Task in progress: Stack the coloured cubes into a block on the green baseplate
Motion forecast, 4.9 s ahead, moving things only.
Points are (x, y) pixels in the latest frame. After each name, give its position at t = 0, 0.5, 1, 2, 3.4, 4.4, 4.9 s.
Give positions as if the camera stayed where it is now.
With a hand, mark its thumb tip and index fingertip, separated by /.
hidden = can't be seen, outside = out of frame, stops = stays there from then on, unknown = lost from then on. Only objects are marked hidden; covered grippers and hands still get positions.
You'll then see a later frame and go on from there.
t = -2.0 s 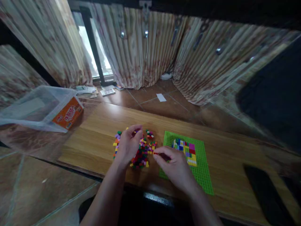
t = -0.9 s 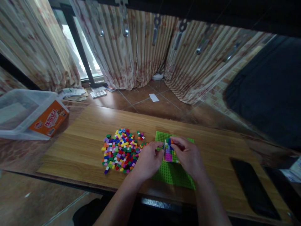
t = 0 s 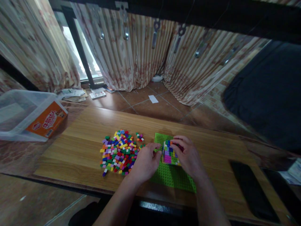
small orange-yellow brick: hidden hidden hidden (146, 151) (176, 141) (171, 141) hidden
left hand: (160, 152)/(163, 149) (160, 152)/(163, 148) (160, 153)/(163, 148) (124, 131)/(124, 127) (145, 138)/(145, 136) (149, 140)/(149, 138) (142, 137)/(142, 135)
right hand: (172, 143)/(169, 143) (171, 143)/(168, 143) (170, 143)/(166, 143) (148, 155)/(143, 157) (178, 141)/(175, 139) (173, 141)/(171, 139) (182, 137)/(181, 134)

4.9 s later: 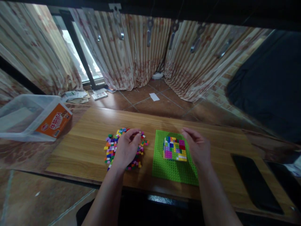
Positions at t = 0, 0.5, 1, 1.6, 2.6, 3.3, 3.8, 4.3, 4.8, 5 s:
small yellow brick: hidden hidden hidden (127, 144) (177, 140) (173, 139) hidden hidden hidden hidden
left hand: (143, 134)/(143, 132) (133, 132)/(134, 129) (114, 128)/(115, 125) (86, 129)/(88, 125) (135, 131)/(133, 129) (139, 133)/(138, 130) (129, 131)/(128, 129) (112, 128)/(112, 126) (97, 129)/(98, 126) (97, 130)/(97, 126)
right hand: (182, 132)/(182, 129) (152, 146)/(148, 146) (150, 146)/(147, 146) (129, 144)/(126, 146) (180, 140)/(177, 142) (172, 139)/(171, 136) (175, 139)/(176, 132) (168, 138)/(168, 136) (126, 160)/(124, 157) (121, 158)/(119, 154)

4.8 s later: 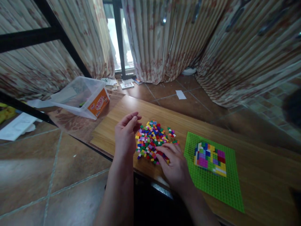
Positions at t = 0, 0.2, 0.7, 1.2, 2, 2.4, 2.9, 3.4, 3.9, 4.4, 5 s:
small lilac brick: hidden hidden (162, 140) (231, 147) (216, 147) (214, 147) hidden hidden hidden hidden hidden
left hand: (140, 117)/(138, 114) (140, 118)/(138, 114) (142, 118)/(139, 115) (155, 121)/(150, 117) (157, 121)/(152, 118) (157, 122)/(153, 118) (158, 121)/(153, 119) (145, 118)/(142, 116) (140, 118)/(139, 116) stops
right hand: (157, 153)/(155, 149) (151, 150)/(148, 145) (162, 144)/(157, 140) (233, 147)/(231, 145) (218, 148)/(213, 147) (216, 147)/(216, 139) (216, 148)/(219, 136) (214, 148)/(212, 143) (162, 153)/(159, 150) (156, 147)/(153, 144) (147, 141)/(147, 140)

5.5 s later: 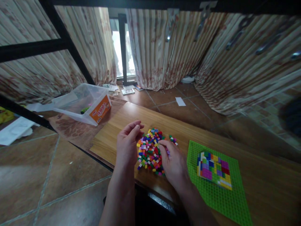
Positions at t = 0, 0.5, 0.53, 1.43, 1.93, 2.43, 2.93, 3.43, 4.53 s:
small green brick: (159, 146) (243, 157) (244, 156) (232, 158) (222, 157) hidden hidden hidden hidden
left hand: (143, 125)/(140, 122) (154, 128)/(149, 125) (156, 129)/(151, 126) unknown
right hand: (160, 145)/(156, 145) (243, 158)/(237, 151) (245, 159)/(239, 152) (235, 162)/(226, 154) (227, 160)/(218, 154) (220, 158)/(213, 155) (219, 157)/(212, 154) (227, 158)/(218, 155) (222, 156)/(213, 154)

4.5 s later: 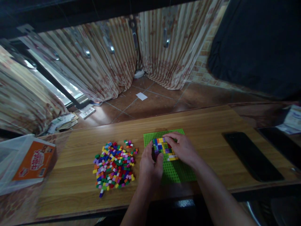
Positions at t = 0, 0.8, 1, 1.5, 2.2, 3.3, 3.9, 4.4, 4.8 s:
small dark blue brick: hidden hidden hidden hidden hidden (157, 147) (159, 144) (172, 136) (170, 135)
left hand: (160, 154)/(153, 142) (157, 152)/(153, 142) (139, 150)/(140, 145) (133, 155)/(138, 155) (108, 160)/(108, 157) (156, 152)/(156, 141) (161, 150)/(162, 148) (154, 150)/(156, 151) (144, 150)/(146, 152)
right hand: (166, 137)/(161, 138) (167, 136)/(163, 137) (171, 134)/(168, 134) (169, 137)/(167, 137) (169, 138)/(169, 138) (159, 149)/(157, 149) (161, 145)/(161, 145) (172, 137)/(171, 138) (171, 137)/(167, 135)

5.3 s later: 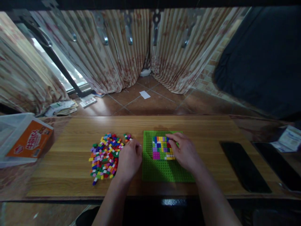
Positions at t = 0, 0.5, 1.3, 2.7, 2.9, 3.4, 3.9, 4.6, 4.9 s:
light blue square brick: hidden hidden hidden (145, 141) (159, 142) (158, 145) (158, 145) (176, 135) (173, 136)
left hand: (138, 147)/(140, 151) (138, 147)/(141, 150) (133, 150)/(138, 151) (145, 142)/(145, 141) (159, 145)/(159, 142) (162, 150)/(164, 145) (160, 151)/(163, 147) (157, 146)/(156, 142) (156, 145)/(155, 142)
right hand: (170, 140)/(164, 137) (169, 138)/(166, 138) (169, 140)/(166, 139) (166, 140)/(163, 135) (158, 147)/(156, 141) (161, 146)/(156, 142) (157, 147)/(154, 144) (175, 136)/(172, 134) (173, 138)/(169, 136)

